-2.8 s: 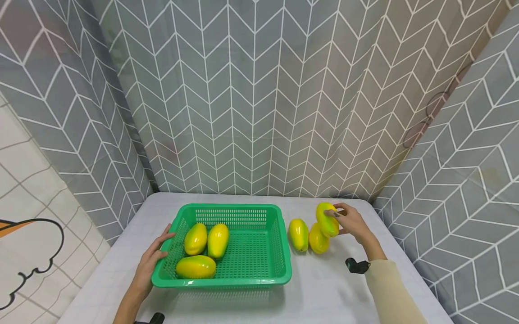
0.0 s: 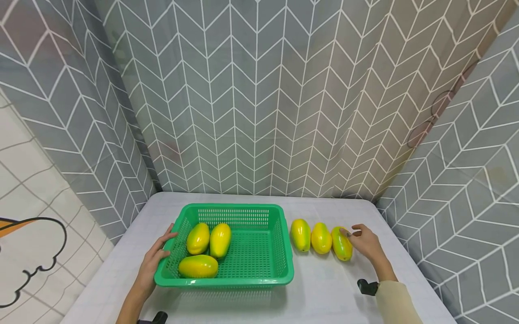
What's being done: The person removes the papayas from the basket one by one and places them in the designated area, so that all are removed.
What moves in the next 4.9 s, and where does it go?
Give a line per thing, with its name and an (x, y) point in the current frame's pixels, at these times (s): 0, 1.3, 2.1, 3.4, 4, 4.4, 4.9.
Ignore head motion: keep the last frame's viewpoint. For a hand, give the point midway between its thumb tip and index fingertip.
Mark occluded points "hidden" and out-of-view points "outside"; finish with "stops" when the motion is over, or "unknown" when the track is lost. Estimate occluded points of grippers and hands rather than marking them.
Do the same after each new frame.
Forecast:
right hand: (349, 231) (279, 201) (238, 211) (214, 233) stops

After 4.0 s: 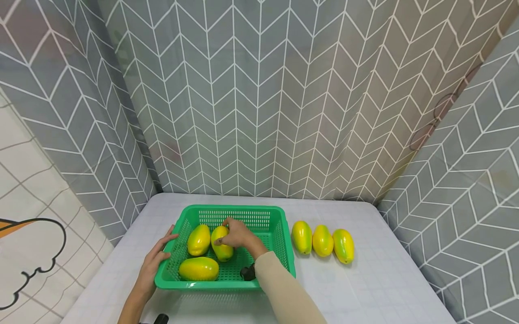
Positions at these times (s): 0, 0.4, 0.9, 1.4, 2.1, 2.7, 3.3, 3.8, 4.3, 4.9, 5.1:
yellow-green papaya: (221, 243) (222, 243) (222, 243) (226, 238) (251, 222) (280, 221) (304, 232) (312, 254) (310, 270) stops
right hand: (216, 236) (216, 236) (216, 236) (220, 230) (247, 213) (278, 211) (302, 222) (310, 245) (308, 261) stops

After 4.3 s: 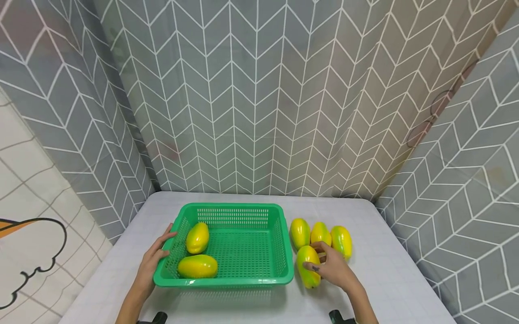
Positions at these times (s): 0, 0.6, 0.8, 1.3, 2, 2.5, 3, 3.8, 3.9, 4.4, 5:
right hand: (306, 258) (304, 260) (304, 260) (305, 260) (309, 252) (300, 227) (271, 214) (222, 215) (217, 217) (201, 231) (191, 253)

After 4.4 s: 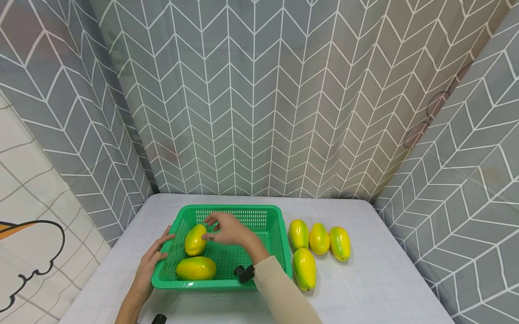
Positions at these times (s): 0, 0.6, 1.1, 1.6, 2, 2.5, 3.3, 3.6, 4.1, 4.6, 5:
yellow-green papaya: (196, 268) (196, 268) (196, 268) (196, 269) (196, 269) (197, 269) (207, 262) (213, 257) (227, 241) (242, 232) (257, 226)
right hand: (199, 232) (190, 254) (187, 265) (187, 270) (186, 269) (188, 270) (199, 260) (205, 256) (220, 239) (237, 227) (252, 222)

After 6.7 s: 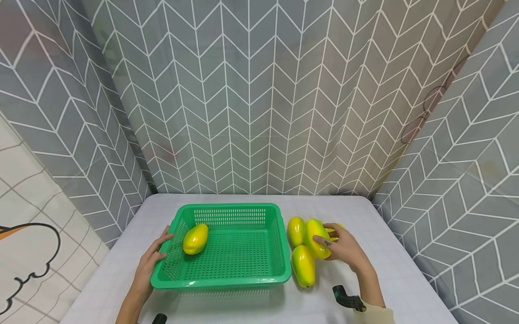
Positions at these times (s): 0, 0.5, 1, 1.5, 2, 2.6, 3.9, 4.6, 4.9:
yellow-green papaya: (319, 238) (326, 250) (329, 262) (328, 268) stops
right hand: (317, 235) (325, 243) (328, 255) (326, 262) (327, 263) (327, 262) (269, 218) (219, 220) (205, 229)

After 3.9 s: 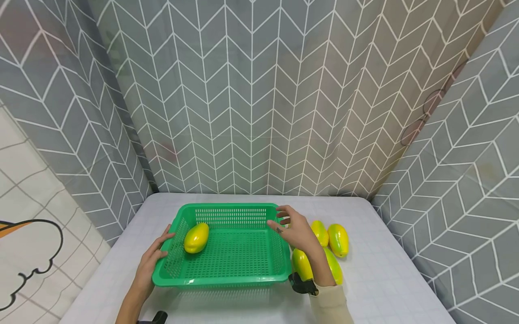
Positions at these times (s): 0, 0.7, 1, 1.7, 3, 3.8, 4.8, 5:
yellow-green papaya: (196, 238) (196, 238) (196, 238) (196, 244) (206, 240) (216, 234) (251, 226) (258, 226)
right hand: (270, 218) (220, 219) (206, 228) (192, 232) (197, 233) (209, 227) (245, 217) (252, 218)

